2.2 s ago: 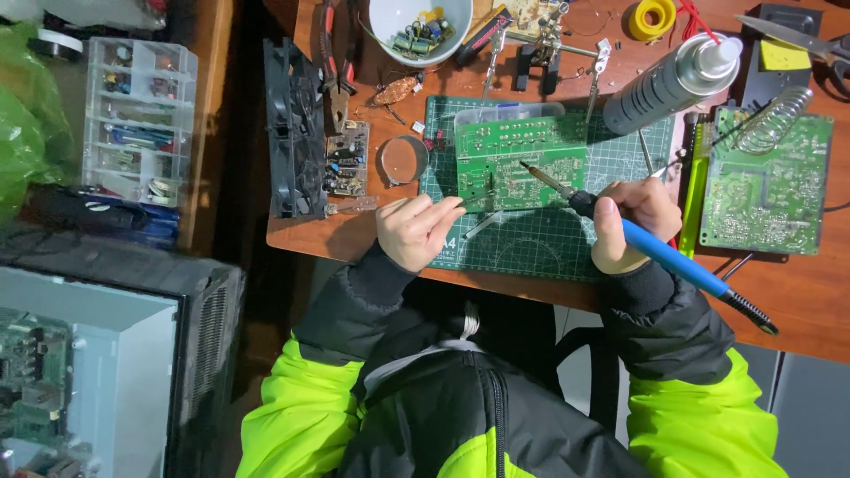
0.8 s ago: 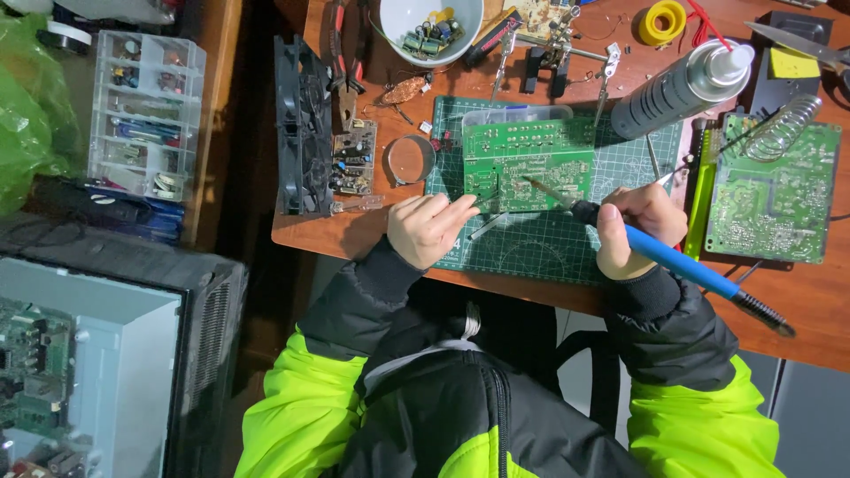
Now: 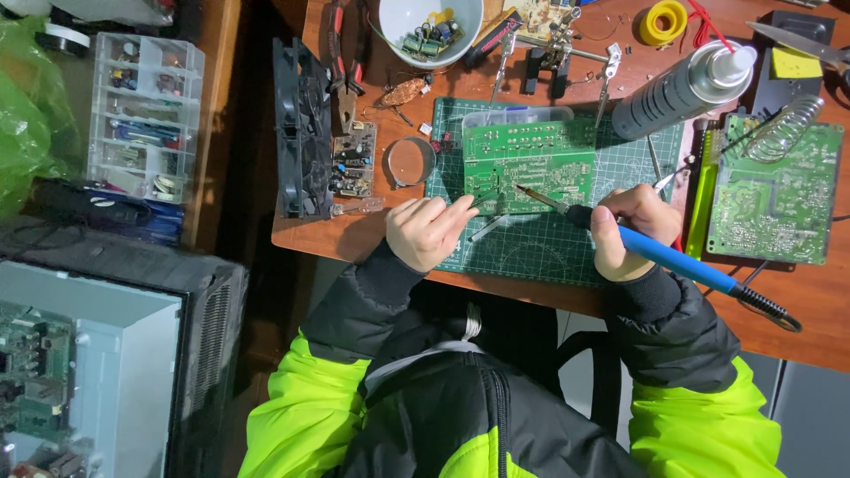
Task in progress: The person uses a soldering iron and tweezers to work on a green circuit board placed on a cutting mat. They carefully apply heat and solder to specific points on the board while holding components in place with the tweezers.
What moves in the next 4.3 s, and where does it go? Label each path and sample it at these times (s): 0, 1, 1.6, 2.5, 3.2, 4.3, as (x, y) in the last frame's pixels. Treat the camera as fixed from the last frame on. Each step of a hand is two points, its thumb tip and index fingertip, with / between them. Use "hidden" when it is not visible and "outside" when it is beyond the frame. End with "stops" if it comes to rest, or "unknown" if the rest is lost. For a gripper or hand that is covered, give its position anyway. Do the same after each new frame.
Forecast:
blue soldering iron: (647, 247) (640, 246) (631, 246) stops
right hand: (600, 201)/(602, 221) (588, 197)/(591, 218) (582, 200)/(585, 216) stops

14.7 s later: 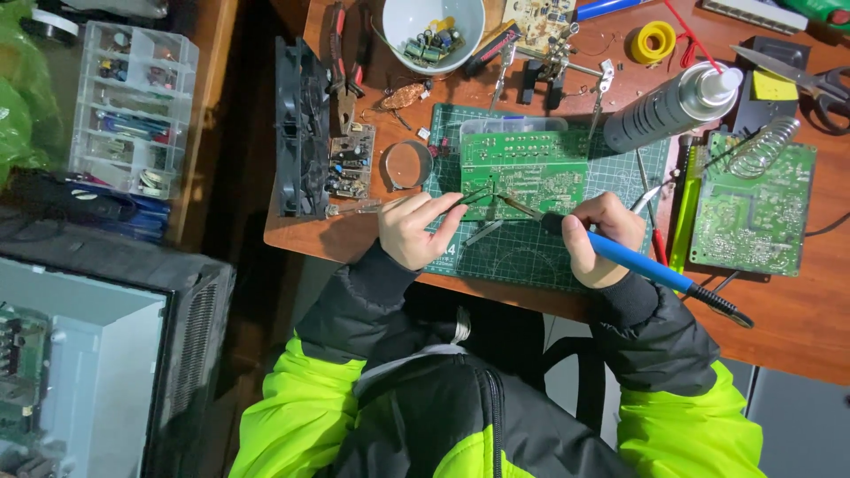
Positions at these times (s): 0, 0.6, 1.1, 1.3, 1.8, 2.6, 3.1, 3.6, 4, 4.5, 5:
black tweezers: (462, 200) (474, 191) (467, 163) stops
left hand: (462, 206)/(462, 198) (472, 197)/(478, 187) (466, 173)/(472, 157) (466, 172)/(473, 156) (465, 173)/(471, 159) (463, 168)/(468, 154) stops

